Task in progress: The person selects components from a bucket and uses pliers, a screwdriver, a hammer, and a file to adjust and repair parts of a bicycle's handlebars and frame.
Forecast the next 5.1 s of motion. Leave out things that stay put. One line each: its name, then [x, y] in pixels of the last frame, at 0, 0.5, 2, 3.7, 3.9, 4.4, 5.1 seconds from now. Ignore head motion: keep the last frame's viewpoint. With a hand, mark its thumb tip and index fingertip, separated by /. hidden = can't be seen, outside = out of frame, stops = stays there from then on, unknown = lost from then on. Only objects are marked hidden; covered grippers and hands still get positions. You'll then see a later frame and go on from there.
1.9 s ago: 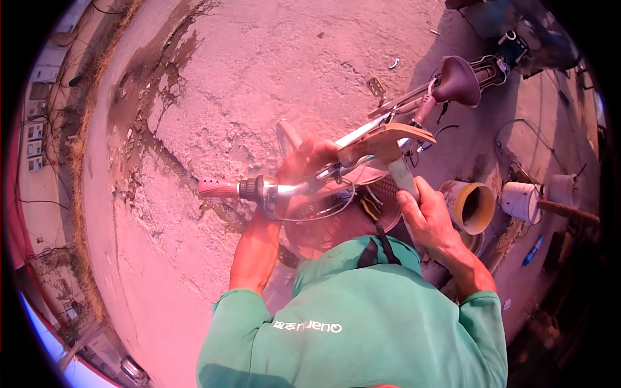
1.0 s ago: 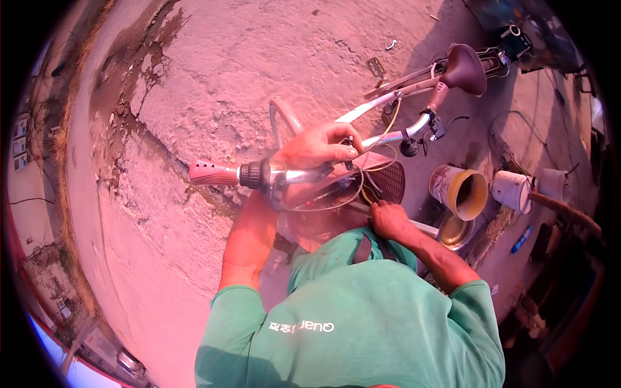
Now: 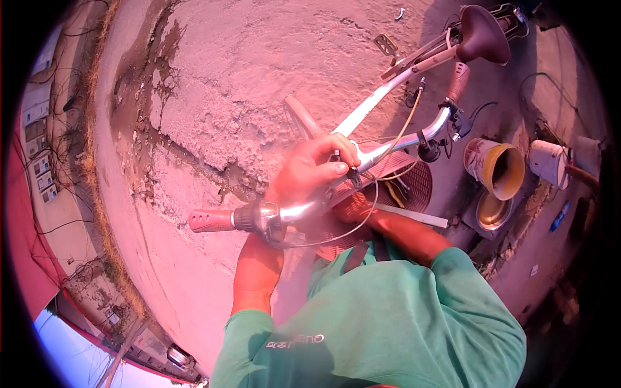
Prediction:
long screwdriver with red handle: hidden hidden [236, 156] [338, 250] [309, 271] [336, 307] [255, 249]
bicycle brake lever with black clamp: [349, 169] [346, 164] [341, 172] [323, 168] [329, 169] [350, 176] [355, 180]
left hand: [347, 169]/[350, 167] [349, 160]/[357, 159] [354, 146]/[359, 157] [338, 173]/[326, 139] [332, 177]/[313, 146] [355, 158]/[356, 144] [355, 185]/[356, 189]
right hand: [330, 205]/[330, 197] [331, 212]/[327, 201] [175, 107]/[261, 159] [306, 246]/[325, 247] [271, 270]/[298, 264] [258, 289]/[312, 293] [216, 261]/[259, 261]

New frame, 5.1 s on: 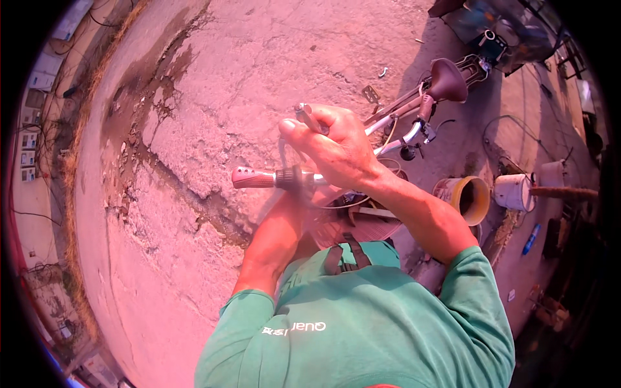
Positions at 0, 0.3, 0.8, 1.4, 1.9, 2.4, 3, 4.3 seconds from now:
long screwdriver with red handle: [315, 126] [392, 140] [411, 182] [406, 158] [410, 169] [390, 183] [405, 169] [239, 145]
bicycle brake lever with black clamp: [350, 161] [352, 163] [352, 158] [342, 150] [343, 150] [326, 148] [326, 150] [351, 141]
left hand: [355, 156]/[352, 165] [364, 139]/[361, 153] [359, 135]/[359, 149] [339, 125]/[341, 140] [339, 124]/[342, 139] [318, 121]/[318, 137] [339, 158]/[320, 123] [170, 165]/[173, 159]
right hand: [284, 132]/[308, 148] [363, 128]/[377, 151] [423, 175]/[419, 192] [413, 148]/[414, 171] [423, 160]/[419, 180] [402, 170]/[399, 190] [438, 164]/[416, 181] [329, 140]/[328, 117]

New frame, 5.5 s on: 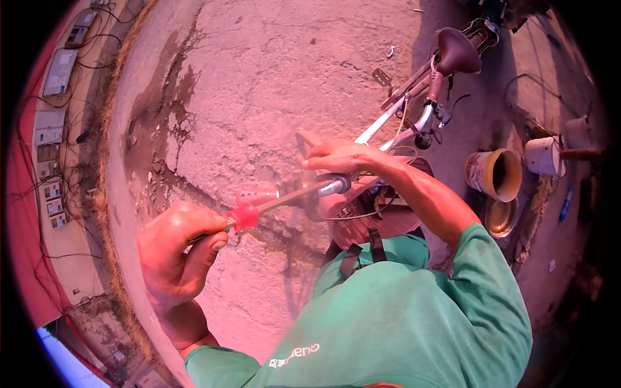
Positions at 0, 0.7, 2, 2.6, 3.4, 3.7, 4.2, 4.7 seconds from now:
long screwdriver with red handle: [262, 208] [268, 211] [283, 196] [266, 165] [302, 204] [268, 155] [272, 138] [294, 166]
left hand: [227, 237]/[219, 224] [236, 242]/[227, 229] [172, 220]/[239, 199] [180, 136]/[232, 145] [232, 204]/[291, 205] [201, 109]/[236, 127] [220, 84]/[242, 101] [240, 137]/[294, 159]
right hand: [307, 162]/[313, 160] [327, 147]/[330, 152] [330, 141]/[332, 149] [334, 136]/[336, 149] stops

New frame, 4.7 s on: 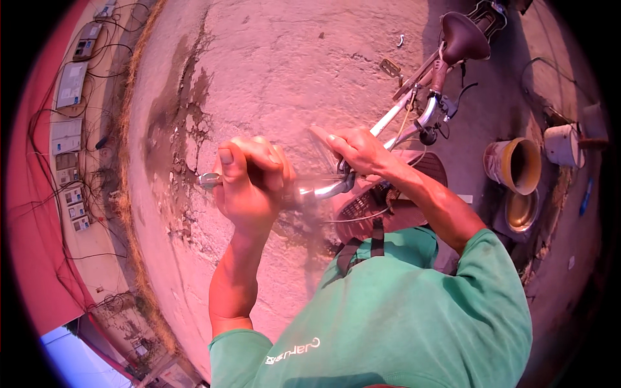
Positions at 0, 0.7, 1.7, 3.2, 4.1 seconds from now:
long screwdriver with red handle: [267, 179] [397, 234] [291, 213] [357, 229] [312, 233]
left hand: [213, 159]/[268, 172] [445, 275]/[429, 266] [255, 186]/[295, 193] [384, 243]/[383, 227] [305, 230]/[321, 232]
right hand: [331, 135]/[337, 146] [329, 143]/[344, 151] [328, 153]/[339, 151] [332, 148]/[344, 147] [325, 157]/[340, 158]

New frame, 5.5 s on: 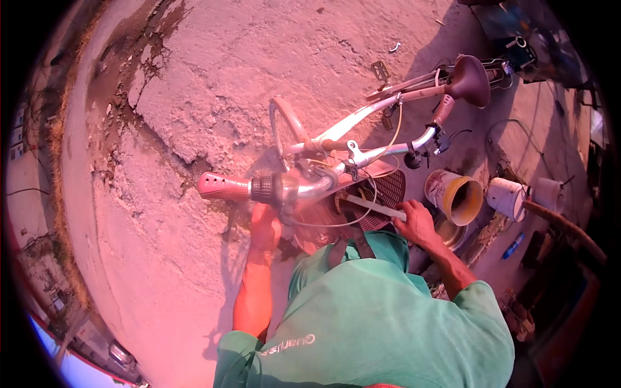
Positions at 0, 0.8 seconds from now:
hammer with pale handle: [372, 206] [384, 217]
left hand: [273, 208]/[282, 195] [331, 137]/[341, 140]
right hand: [396, 218]/[400, 209] [402, 240]/[404, 236]

